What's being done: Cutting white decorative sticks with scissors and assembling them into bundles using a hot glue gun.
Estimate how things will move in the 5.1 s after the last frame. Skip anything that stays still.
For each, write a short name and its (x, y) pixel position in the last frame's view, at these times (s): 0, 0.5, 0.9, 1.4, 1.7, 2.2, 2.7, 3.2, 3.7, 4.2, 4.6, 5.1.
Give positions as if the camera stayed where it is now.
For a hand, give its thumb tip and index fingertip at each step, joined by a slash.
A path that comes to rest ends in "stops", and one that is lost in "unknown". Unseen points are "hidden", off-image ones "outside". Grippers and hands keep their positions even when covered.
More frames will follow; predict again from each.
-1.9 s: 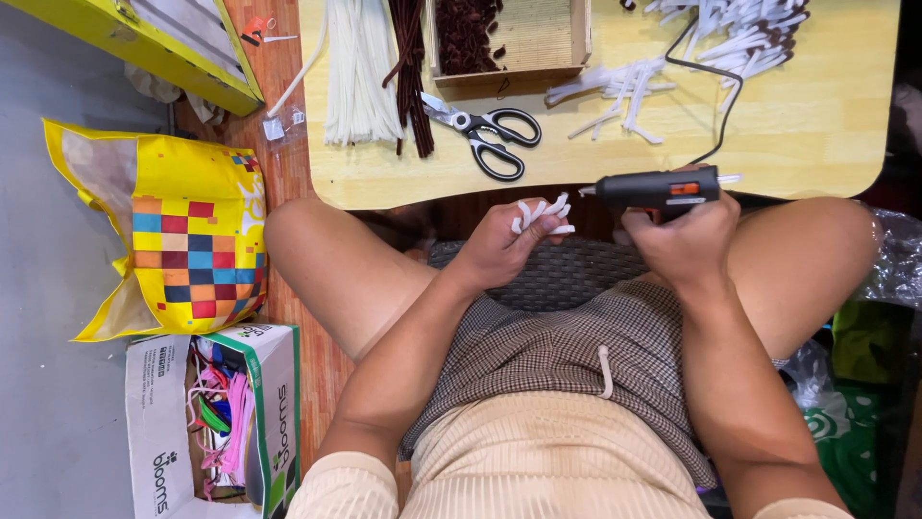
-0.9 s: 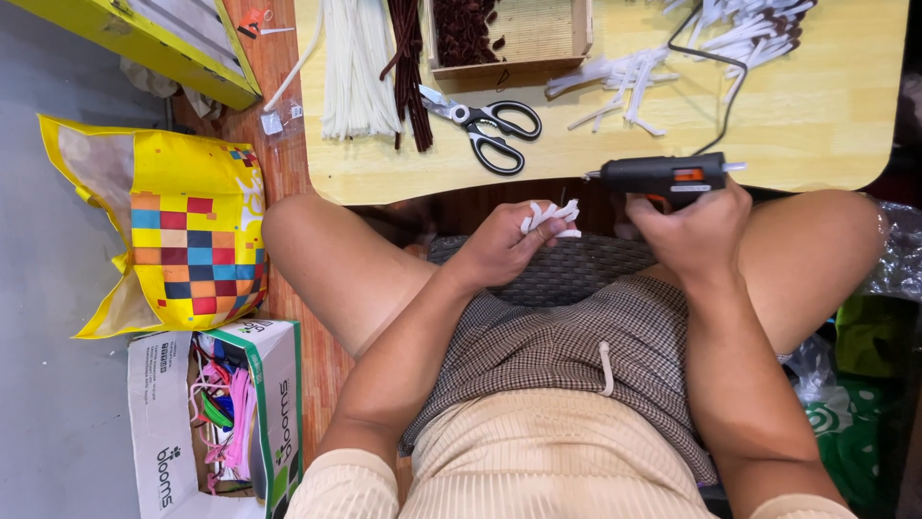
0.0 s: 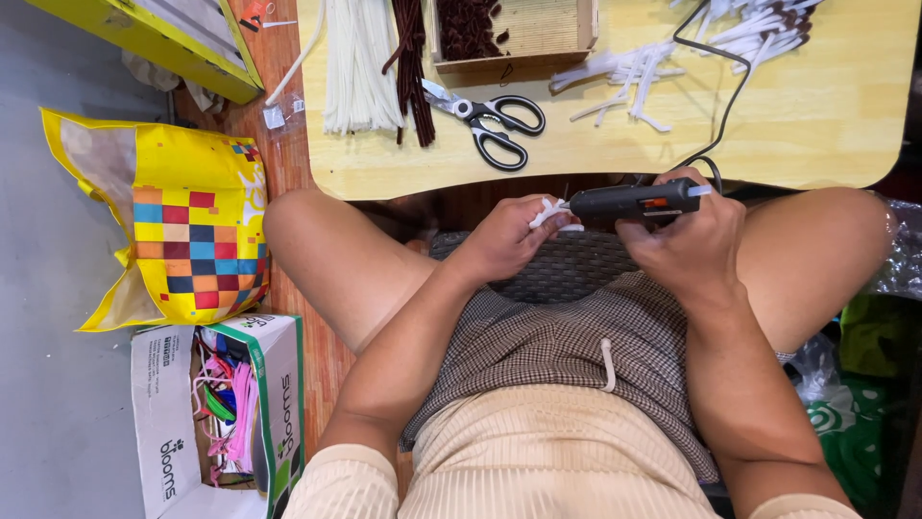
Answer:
black hot glue gun: (640, 202) (651, 206) (644, 211) (635, 196) (650, 212) (634, 215) (637, 210) (718, 149) (856, 118) (827, 111) stops
bunch of short white sticks: (553, 213) (560, 225) (565, 244) (573, 257) (564, 237) (558, 236) (560, 236) (566, 236) (537, 197) (552, 215) (382, 143) (407, 142)
left hand: (566, 212)/(563, 232) (569, 233)/(579, 238) (574, 257)/(565, 265) (579, 271)/(575, 277) (571, 249)/(587, 244) (568, 248)/(578, 253) (570, 246)/(579, 250) (572, 246)/(575, 253) (546, 206)/(559, 209) (560, 223)/(559, 235) (395, 130)/(418, 126) (419, 135)/(442, 131)
right hand: (629, 200)/(660, 198) (626, 212)/(667, 195) (640, 215)/(658, 201) (632, 213)/(668, 193) (639, 220)/(662, 206) (629, 220)/(649, 201) (629, 219)/(652, 195) (695, 156)/(737, 147) (805, 128)/(815, 135) (626, 167)/(668, 115) (581, 277)/(577, 273) (571, 134)/(574, 110)

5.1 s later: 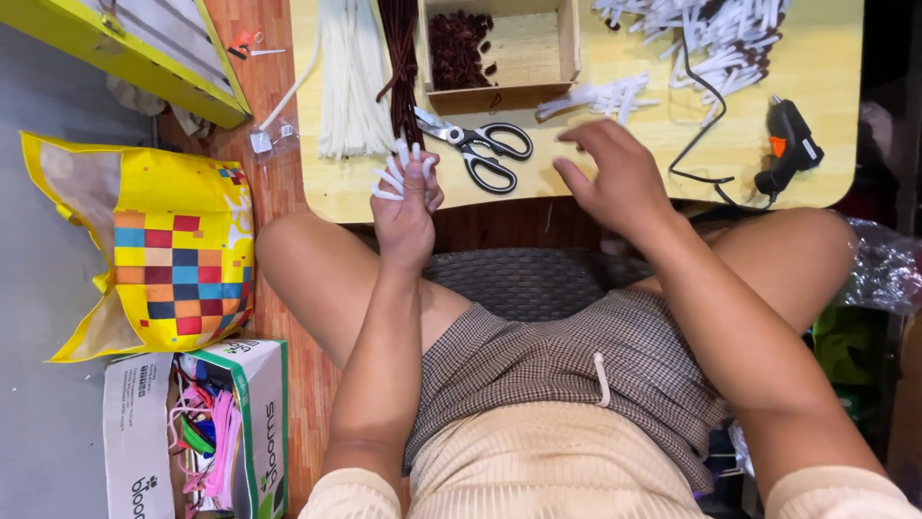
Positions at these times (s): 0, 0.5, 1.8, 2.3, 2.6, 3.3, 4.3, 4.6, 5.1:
bunch of short white sticks: (402, 169) (423, 174) (448, 184) (449, 184) (422, 178) (423, 187) (472, 203) (475, 203) (460, 183)
small brown fuzzy piece: hidden hidden (483, 186) (477, 185) (458, 169) (462, 180) (509, 210) (513, 211) (494, 184)
left hand: (414, 162)/(436, 158) (432, 166)/(454, 162) (464, 175)/(474, 179) (464, 174)/(475, 178) (434, 169)/(452, 168) (439, 178)/(455, 184) (486, 200)/(494, 216) (490, 201)/(498, 211) (472, 179)/(484, 185)
right hand: (558, 161)/(561, 139) (504, 66)/(488, 62) (489, 173)/(490, 167) (484, 184)/(492, 160) (517, 51)/(521, 49) (485, 51)/(488, 49) (493, 188)/(490, 183) (494, 190)/(499, 195) (484, 41)/(484, 38)

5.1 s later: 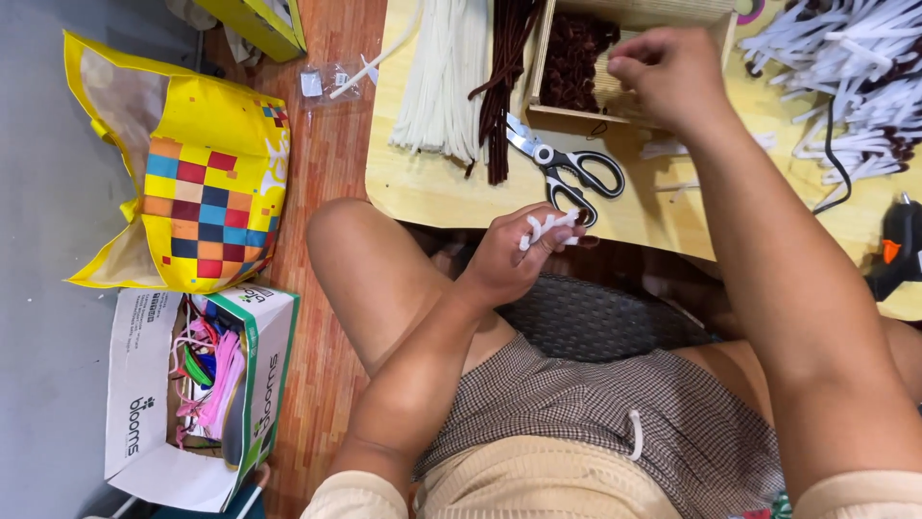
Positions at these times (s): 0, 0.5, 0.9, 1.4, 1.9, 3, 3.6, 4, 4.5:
bunch of short white sticks: (550, 228) (541, 222) (544, 223) (539, 217) (545, 224) (563, 242) (567, 248) stops
small brown fuzzy piece: (589, 241) (580, 235) (583, 236) (577, 230) (583, 239) (595, 259) (600, 265) stops
small brown fuzzy piece: (582, 216) (572, 209) (575, 210) (570, 207) (576, 214) hidden (597, 240) stops
small brown fuzzy piece: hidden hidden (640, 70) (650, 116) (621, 194) (591, 239) (616, 224) (632, 214) (652, 202)
left hand: (567, 230)/(575, 235) (559, 225)/(568, 230) (562, 227)/(563, 237) (557, 225)/(565, 224) (563, 232)/(569, 236) (577, 245)/(580, 253) (582, 257)/(581, 257) stops
right hand: (608, 62)/(608, 57) (612, 60)/(603, 53) (653, 61)/(650, 59) (655, 111)/(659, 102) (631, 181)/(636, 169) (594, 228)/(592, 218) (608, 236)/(603, 234) (607, 236)/(598, 229) (656, 192)/(646, 166)

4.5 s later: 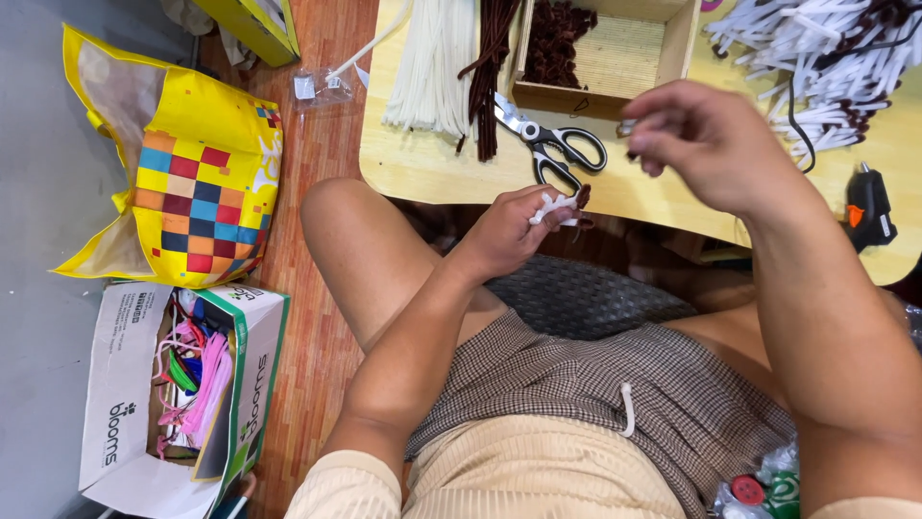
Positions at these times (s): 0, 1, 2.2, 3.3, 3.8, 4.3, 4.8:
small brown fuzzy piece: (632, 154) (566, 200) (564, 199) (553, 190) (554, 187) hidden hidden
small brown fuzzy piece: hidden hidden hidden (630, 23) (650, 25) (562, 197) hidden
left hand: (568, 215)/(565, 221) (576, 213)/(571, 229) (562, 218)/(574, 213) (556, 207)/(556, 211) (557, 206)/(563, 206) (562, 214)/(572, 209) (571, 225)/(565, 243)
right hand: (635, 144)/(625, 121) (569, 192)/(579, 157) (640, 54)/(648, 33) (629, 36)/(640, 12) (653, 24)/(651, 21) (575, 191)/(567, 188) (561, 212)/(560, 208)

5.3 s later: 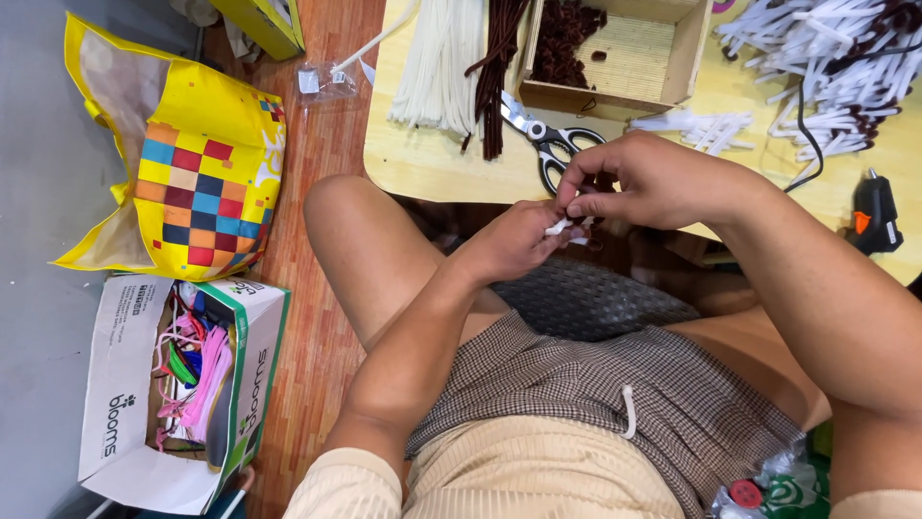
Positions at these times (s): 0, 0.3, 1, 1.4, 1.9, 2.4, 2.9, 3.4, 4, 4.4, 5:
bunch of short white sticks: (563, 226) (563, 222) (560, 216) (560, 211) (554, 205) (553, 210) (559, 215) (575, 220) (578, 232) (581, 240) (678, 130)
small brown fuzzy piece: hidden hidden (590, 202) (591, 198) (584, 183) hidden hidden hidden hidden hidden hidden
small brown fuzzy piece: hidden hidden hidden (594, 174) (565, 213) (559, 216) (568, 217) hidden hidden hidden hidden
left hand: (581, 228)/(571, 246) (572, 226)/(567, 240) (562, 219)/(573, 215) (564, 221)/(574, 219) (546, 208)/(551, 212) (552, 213)/(556, 217) (556, 219)/(565, 224) (575, 225)/(584, 240) (576, 242)/(585, 253) (588, 243)/(588, 255) (698, 136)/(698, 158)
right hand: (570, 220)/(567, 211) (569, 199)/(546, 165) (617, 50)/(605, 53) (599, 178)/(601, 164) (563, 217)/(565, 206) (563, 217)/(566, 204) (569, 220)/(592, 200) (585, 238)/(599, 180) (587, 234)/(579, 206) (658, 189)/(661, 186) (920, 191)/(909, 202)

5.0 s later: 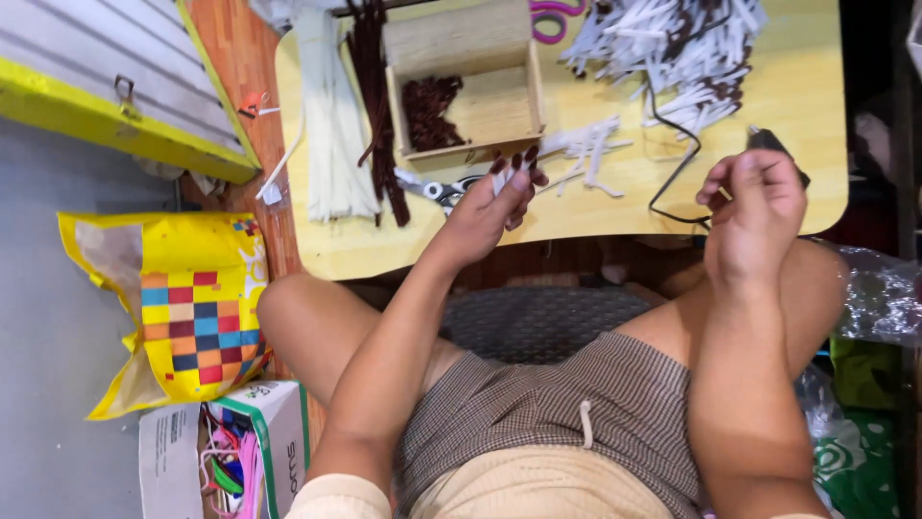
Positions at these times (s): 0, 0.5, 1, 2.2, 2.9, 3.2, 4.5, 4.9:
bunch of short white sticks: (511, 172) outside (706, 48) hidden hidden hidden hidden hidden
short white stick: (606, 189) hidden hidden (589, 190) (531, 266) (531, 241) (453, 222) (447, 228)
short white stick: hidden hidden hidden (549, 184) (549, 184) (549, 184) (549, 184) (533, 173)
left hand: (523, 174)/(544, 186) (647, 12)/(648, 4) (703, 100)/(706, 72) (513, 240)/(516, 236) (536, 263)/(540, 254) (541, 255)/(537, 253) (474, 220)/(488, 217) (488, 223)/(483, 221)
right hand: (746, 155)/(743, 167) (730, 161)/(732, 163) (753, 158)/(753, 159) (610, 202)/(616, 202) (561, 249)/(561, 236) (543, 234)/(541, 231) (564, 187)/(553, 172) (542, 191)/(544, 183)

